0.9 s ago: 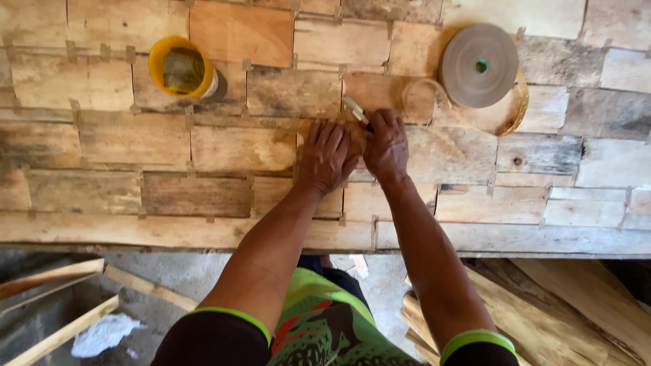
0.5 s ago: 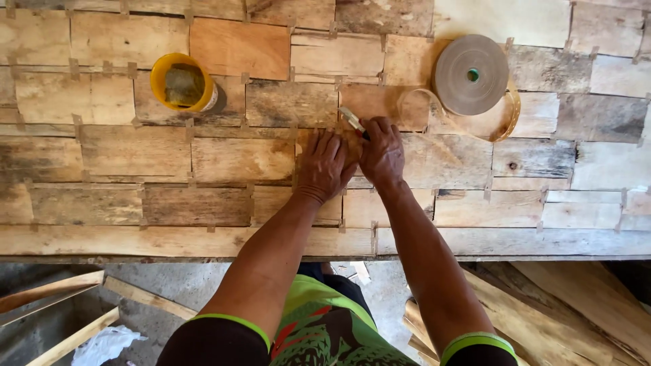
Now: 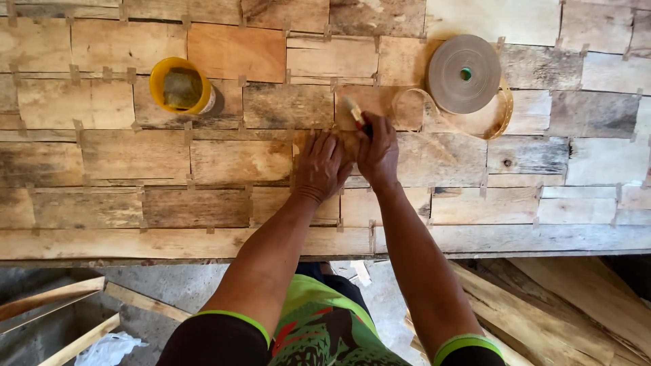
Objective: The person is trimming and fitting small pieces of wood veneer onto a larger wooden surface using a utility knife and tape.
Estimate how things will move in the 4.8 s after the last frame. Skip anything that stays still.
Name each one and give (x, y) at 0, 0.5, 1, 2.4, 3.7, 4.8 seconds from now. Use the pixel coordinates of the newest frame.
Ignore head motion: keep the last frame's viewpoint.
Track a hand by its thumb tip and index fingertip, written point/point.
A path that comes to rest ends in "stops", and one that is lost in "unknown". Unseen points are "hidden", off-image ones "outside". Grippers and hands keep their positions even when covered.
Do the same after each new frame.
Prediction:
red utility knife: (361, 120) (348, 119) (343, 108) (364, 174) (441, 316) (437, 290)
left hand: (351, 163)/(339, 137) (302, 132)/(308, 123) (301, 110)/(309, 111) (305, 109)/(308, 105) (307, 105)/(311, 96) (328, 126)/(325, 109)
right hand: (363, 128)/(365, 115) (339, 130)/(345, 127) (333, 114)/(340, 116) (351, 167)/(350, 177) (440, 301)/(437, 308) (428, 278)/(433, 277)

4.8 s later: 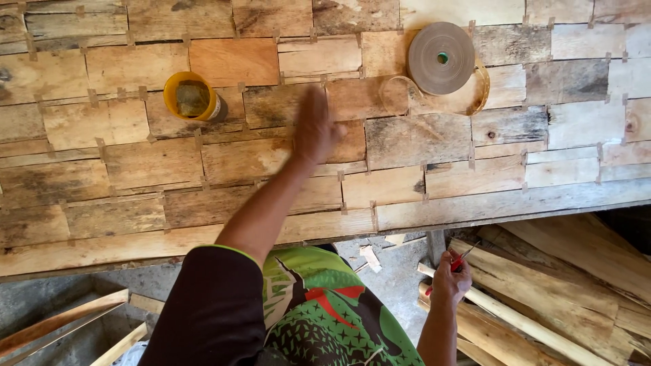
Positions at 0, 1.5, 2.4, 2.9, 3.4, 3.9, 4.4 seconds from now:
red utility knife: (456, 263) (429, 255) (411, 237) (418, 239) (419, 231) stops
left hand: (337, 122)/(333, 106) (366, 92)/(359, 54) (348, 127)/(335, 87) (349, 130)/(333, 90) (339, 157)/(328, 121) (345, 156)/(337, 120) (367, 178)/(371, 146)
right hand: (446, 253)/(450, 252) (419, 245)/(424, 242) (400, 229)/(404, 226) (407, 229)/(411, 225) stops

